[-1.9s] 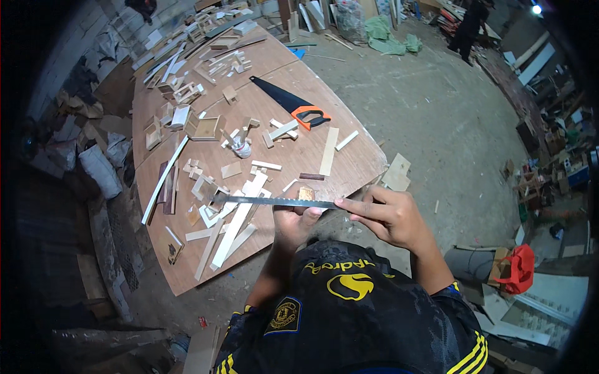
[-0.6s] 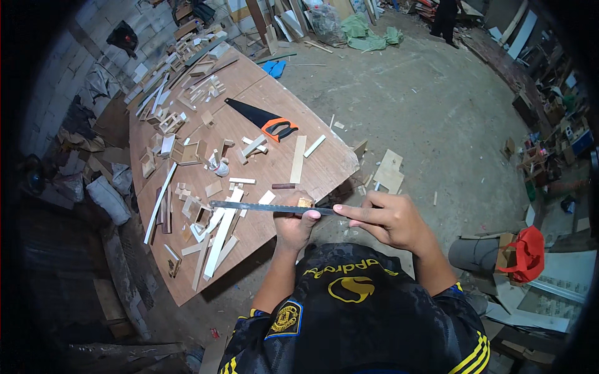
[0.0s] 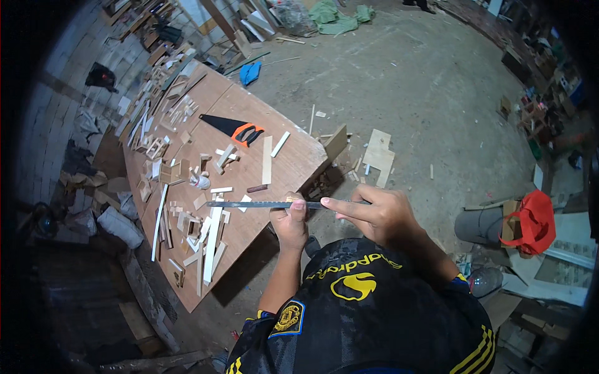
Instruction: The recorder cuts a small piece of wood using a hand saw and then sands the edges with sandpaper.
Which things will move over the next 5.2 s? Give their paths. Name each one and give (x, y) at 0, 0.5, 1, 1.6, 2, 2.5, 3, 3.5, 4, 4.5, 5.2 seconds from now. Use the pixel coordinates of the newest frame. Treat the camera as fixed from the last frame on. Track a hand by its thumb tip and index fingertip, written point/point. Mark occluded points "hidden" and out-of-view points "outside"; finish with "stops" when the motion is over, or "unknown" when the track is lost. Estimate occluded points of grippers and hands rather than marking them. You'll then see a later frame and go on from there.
thin metal hacksaw blade: (271, 205) (343, 148) (323, 199) (302, 202) (270, 176) (228, 201) (286, 160) (275, 136) (266, 132) stops
small white-faced wood piece: (292, 200) (329, 210) (345, 207) (328, 211) (280, 219) (229, 225) (210, 235) (218, 246) (215, 231) (222, 207) (222, 203)
reddish-brown sandpaper stick: (256, 188) (256, 188) (256, 188) (256, 188) (256, 188) (256, 188) (256, 188) (256, 188) (253, 195) (195, 165) (191, 176)
left hand: (297, 196)/(301, 211) (341, 200)/(337, 214) (347, 211)/(350, 200) (339, 210)/(335, 202) (292, 219)/(285, 214) (231, 225)/(235, 224) (204, 228)/(215, 237) (206, 245)/(224, 247) (212, 228)/(218, 225) (222, 204)/(222, 203) (218, 199)/(225, 200)
right hand: (345, 219)/(329, 203) (392, 188)/(386, 169) (397, 210)/(385, 194) (362, 214)/(373, 215) (312, 193)/(328, 201) (256, 207)/(269, 209) (301, 182)/(304, 171) (285, 147)/(284, 136) (267, 200)/(262, 191) (219, 174)/(214, 174) (222, 180)/(216, 173)

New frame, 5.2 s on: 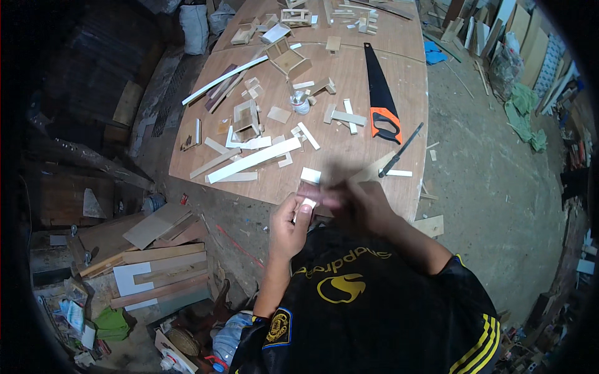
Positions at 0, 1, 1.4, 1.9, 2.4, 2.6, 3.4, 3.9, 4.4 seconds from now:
small white-faced wood piece: (305, 206) (242, 216) (243, 219) (242, 221) (236, 217) (241, 214) (239, 202) (234, 193) (231, 197)
reddish-brown sandpaper stick: (316, 194) (178, 237) (175, 262) (179, 265) (178, 250) (175, 247) (169, 227) (189, 218) (154, 218)
left hand: (307, 203)/(311, 203) (249, 217)/(245, 207) (250, 218)/(246, 208) (252, 220)/(245, 209) (244, 214)/(242, 204) (244, 214)/(248, 202) (239, 201)/(251, 206) (231, 196)/(242, 195) (228, 200)/(241, 197)
right hand: (333, 198)/(337, 184) (252, 228)/(245, 211) (249, 237)/(239, 216) (254, 244)/(242, 223) (250, 237)/(238, 216) (248, 232)/(235, 211) (242, 225)/(229, 204) (262, 219)/(260, 196) (229, 219)/(217, 198)

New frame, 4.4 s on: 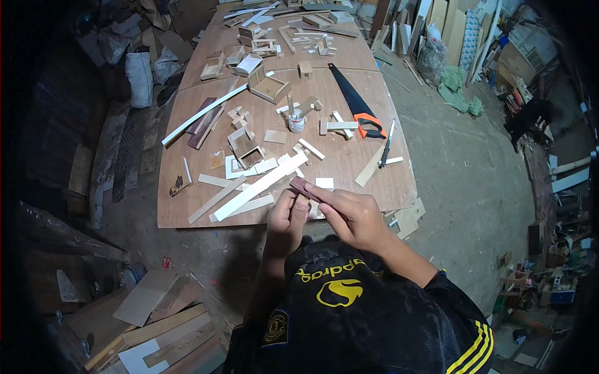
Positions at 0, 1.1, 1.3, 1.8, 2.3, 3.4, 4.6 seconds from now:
small white-faced wood piece: (299, 198) (321, 206) (347, 214) (368, 250) (369, 281) (364, 286) (409, 292)
reddish-brown sandpaper stick: (309, 191) (340, 200) (370, 210) (430, 255) (420, 284) (417, 278) (432, 258)
left hand: (301, 199)/(307, 197) (321, 202)/(326, 201) (352, 213)/(353, 210) (369, 254)/(370, 254) (372, 274)/(368, 284) (364, 275)/(368, 282) (415, 296)/(413, 285)
right hand: (326, 208)/(314, 186) (350, 219)/(342, 197) (375, 230)/(371, 211) (432, 263)/(427, 250) (425, 290)/(419, 279) (422, 282)/(416, 272) (438, 267)/(434, 252)

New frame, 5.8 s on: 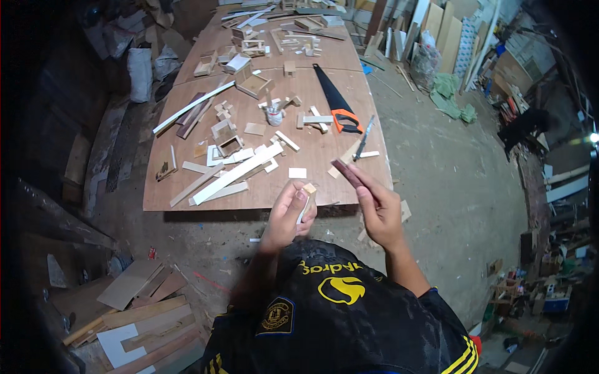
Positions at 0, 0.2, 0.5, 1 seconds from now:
small white-faced wood piece: (306, 201) (291, 196) (274, 197) (269, 219)
reddish-brown sandpaper stick: (348, 175) (308, 182) (281, 180) (306, 181)
left hand: (304, 192)/(309, 194) (289, 183)/(297, 187) (274, 183)/(277, 189) (262, 210)/(266, 213)
right hand: (355, 192)/(348, 171) (326, 192)/(315, 172) (301, 186)/(290, 169) (313, 184)/(307, 179)

